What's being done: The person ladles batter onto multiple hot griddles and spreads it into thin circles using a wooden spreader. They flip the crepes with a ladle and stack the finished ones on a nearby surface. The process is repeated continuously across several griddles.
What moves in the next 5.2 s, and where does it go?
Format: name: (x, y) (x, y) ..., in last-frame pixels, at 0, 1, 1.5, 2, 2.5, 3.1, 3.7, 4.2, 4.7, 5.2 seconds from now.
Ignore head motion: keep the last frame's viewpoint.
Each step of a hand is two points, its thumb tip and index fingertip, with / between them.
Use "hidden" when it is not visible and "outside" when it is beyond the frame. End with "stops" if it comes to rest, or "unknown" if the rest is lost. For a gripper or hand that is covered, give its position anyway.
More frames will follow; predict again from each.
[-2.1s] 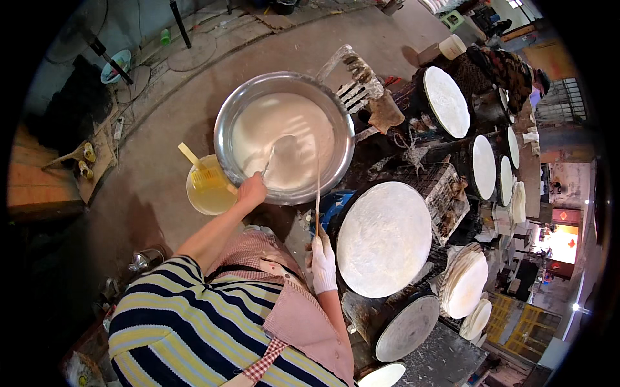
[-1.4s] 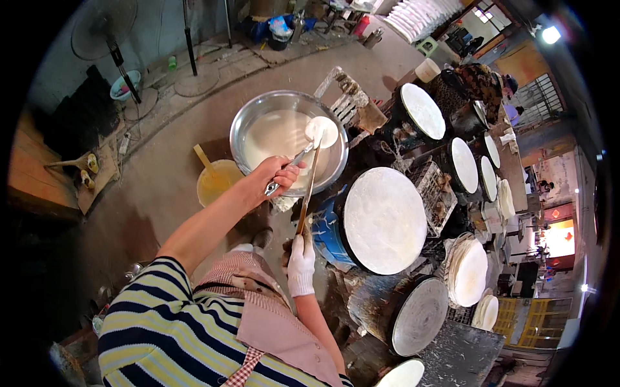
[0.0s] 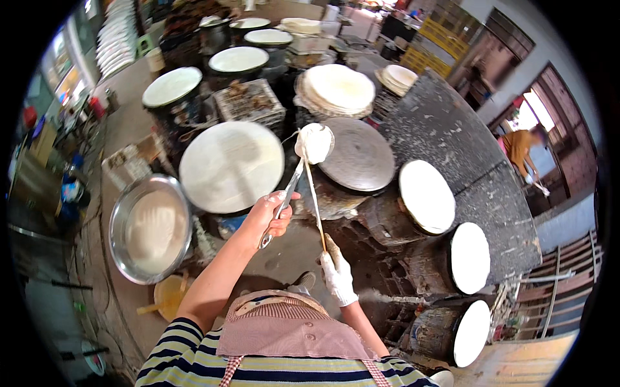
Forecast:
metal ladle: (298, 171) (347, 131) (294, 111) (275, 120) (266, 124) (271, 134) (267, 158) (279, 177) (278, 187) (323, 184)
flat wooden spreader stick: (314, 198) (363, 163) (350, 150) (339, 150) (331, 159) (358, 154) (324, 163) (334, 176) (342, 179) (355, 179)
left hand: (283, 195)/(296, 200) (329, 149)/(328, 144) (279, 126)/(287, 130) (261, 137)/(271, 142) (251, 144)/(262, 148) (257, 155)/(268, 160) (265, 178)/(270, 180) (281, 204)/(281, 201) (282, 215)/(282, 210) (311, 214)/(311, 207)
right hand: (328, 252)/(332, 236) (351, 185)/(352, 181) (343, 173)/(342, 172) (340, 169)/(338, 169) (346, 192)/(343, 188) (363, 176)/(359, 175) (351, 185)/(343, 181) (370, 199)/(361, 194) (381, 199)/(372, 196) (352, 213)/(349, 211)

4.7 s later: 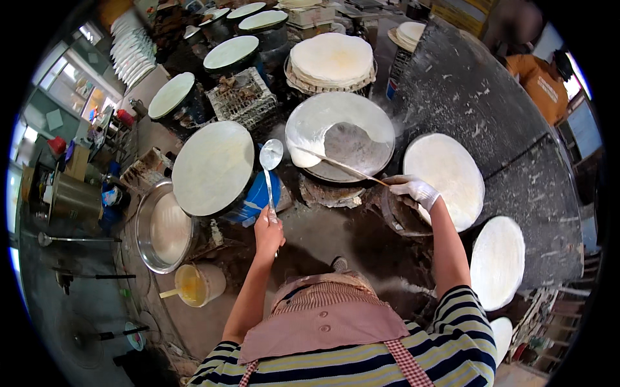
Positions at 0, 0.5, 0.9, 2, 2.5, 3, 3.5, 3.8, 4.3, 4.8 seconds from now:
metal ladle: (268, 182) (312, 176) (237, 189) (263, 213) (282, 212) (267, 190) (280, 175) (277, 175) (278, 184) (283, 172)
flat wooden spreader stick: (341, 165) (352, 166) (332, 172) (371, 178) (354, 171) (391, 154) (352, 166) (358, 146) (340, 156) (360, 151)
left hand: (272, 212)/(275, 205) (299, 209)/(303, 201) (238, 224)/(246, 214) (258, 243)/(268, 236) (281, 246)/(288, 238) (262, 224)/(271, 216) (265, 208)/(277, 203) (261, 206)/(274, 203) (262, 210)/(276, 210) (273, 193)/(285, 195)
right hand: (387, 188)/(380, 182) (348, 207)/(348, 203) (319, 201)/(320, 201) (376, 219)/(372, 213) (376, 203)/(375, 185) (376, 187)/(382, 179) (353, 198)/(357, 192) (356, 178)/(360, 174) (339, 189)/(342, 183) (368, 183)/(366, 177)

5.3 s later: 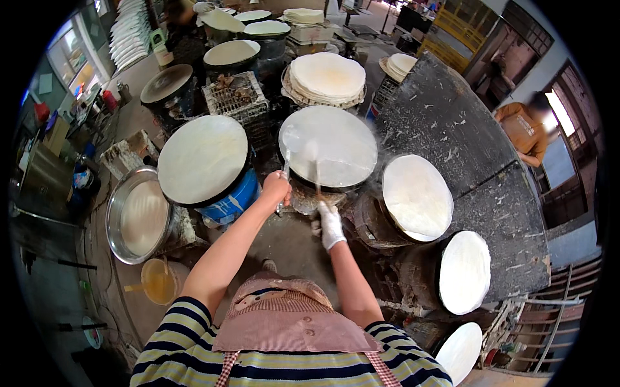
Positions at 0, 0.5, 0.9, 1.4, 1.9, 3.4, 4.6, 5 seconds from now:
metal ladle: (287, 164) (232, 159) (147, 225) (163, 236) (153, 232) (117, 215) (272, 289) (410, 380)
flat wooden spreader stick: (318, 177) (292, 170) (183, 215) (179, 232) (171, 235) (161, 219) (292, 307) (384, 380)
left hand: (284, 174)/(288, 176) (213, 193)/(233, 177) (148, 234)/(154, 232) (166, 254)/(169, 254) (154, 240)/(157, 239) (115, 221)/(121, 220) (251, 289)/(260, 300) (381, 378)/(381, 383)
right hand: (321, 202)/(318, 202) (313, 207)/(313, 200) (206, 235)/(208, 231) (190, 237)/(193, 239) (183, 253)/(188, 248) (179, 254)/(172, 236) (269, 342)/(281, 335) outside

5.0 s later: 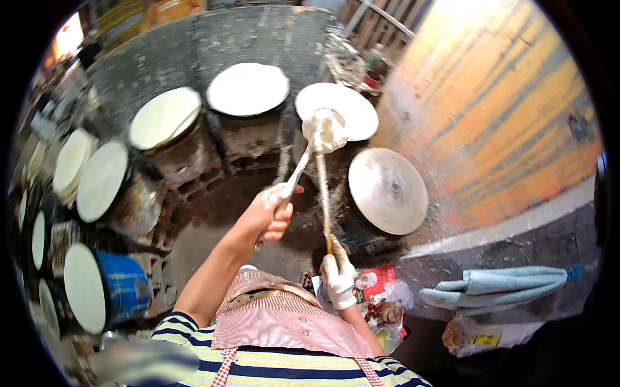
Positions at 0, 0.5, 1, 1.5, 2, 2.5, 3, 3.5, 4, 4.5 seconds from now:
metal ladle: (304, 162) (399, 172) (398, 204) (408, 194) (393, 163) (385, 142) (375, 133) (374, 140) (372, 147) (351, 145)
flat wooden spreader stick: (324, 192) (396, 213) (385, 244) (396, 268) (388, 219) (386, 224) (404, 229) (383, 225) (393, 189) (385, 178)
left hand: (285, 192)/(300, 194) (380, 174)/(387, 186) (378, 206)/(384, 202) (386, 192)/(397, 188) (375, 161)/(376, 169) (367, 140)/(368, 149) (357, 132)/(358, 142) (362, 139)/(361, 148) (360, 149)/(358, 155) (337, 152)/(337, 158)
right hand: (326, 258)/(330, 242) (366, 249)/(374, 246) (348, 259)/(352, 264) (351, 287)/(361, 291) (356, 218)/(364, 225) (359, 223)/(365, 228) (373, 230)/(377, 235) (356, 225)/(362, 230) (376, 210)/(377, 213) (376, 206)/(376, 207)

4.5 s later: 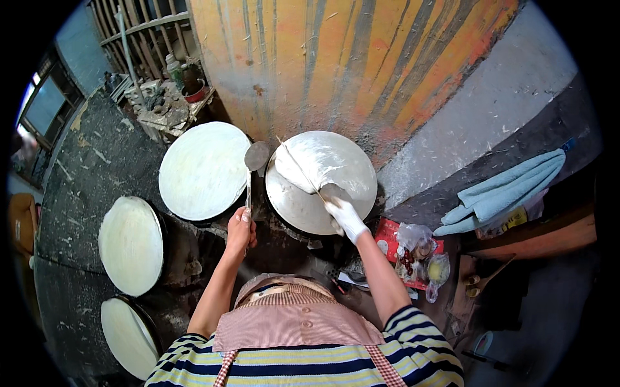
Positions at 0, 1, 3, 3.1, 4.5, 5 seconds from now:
metal ladle: (249, 188) (246, 234) (221, 242) (224, 243) (270, 247) (274, 229)
flat wooden spreader stick: (303, 172) (320, 196) (319, 209) (313, 209) (345, 219) (344, 223)
left hand: (248, 210)/(253, 210) (251, 260)/(257, 258) (219, 272)/(228, 268) (221, 273)/(229, 268) (274, 277)/(278, 269) (275, 260)/(280, 252)
right hand: (325, 206)/(324, 201) (362, 217)/(354, 212) (304, 243)/(305, 238) (302, 243)/(303, 238) (360, 257)/(356, 246) (374, 251)/(373, 234)

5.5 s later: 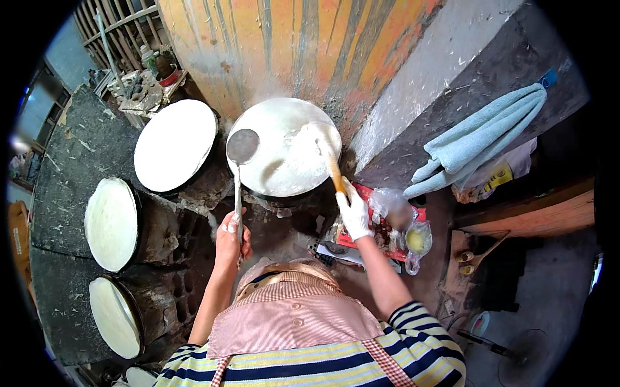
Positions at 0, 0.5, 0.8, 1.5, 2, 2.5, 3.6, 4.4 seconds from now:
metal ladle: (237, 184) (252, 187) (256, 184) (260, 170) (235, 141) (199, 187) (188, 265) (173, 269)
flat wooden spreader stick: (329, 160) (330, 150) (331, 144) (293, 161) (308, 156) (299, 155) (249, 173) (268, 171)
left hand: (234, 215)/(245, 212) (245, 211)/(255, 211) (249, 204)/(258, 207) (247, 187)/(263, 183) (221, 160)/(240, 151) (196, 202)/(209, 196) (187, 286)/(199, 278) (183, 290)/(189, 280)
right hand: (340, 190)/(344, 175) (334, 188)/(334, 181) (340, 182)/(338, 175) (305, 205)/(299, 200) (323, 191)/(324, 182) (324, 199)/(320, 189) (282, 221)/(278, 209) (300, 200)/(298, 190)

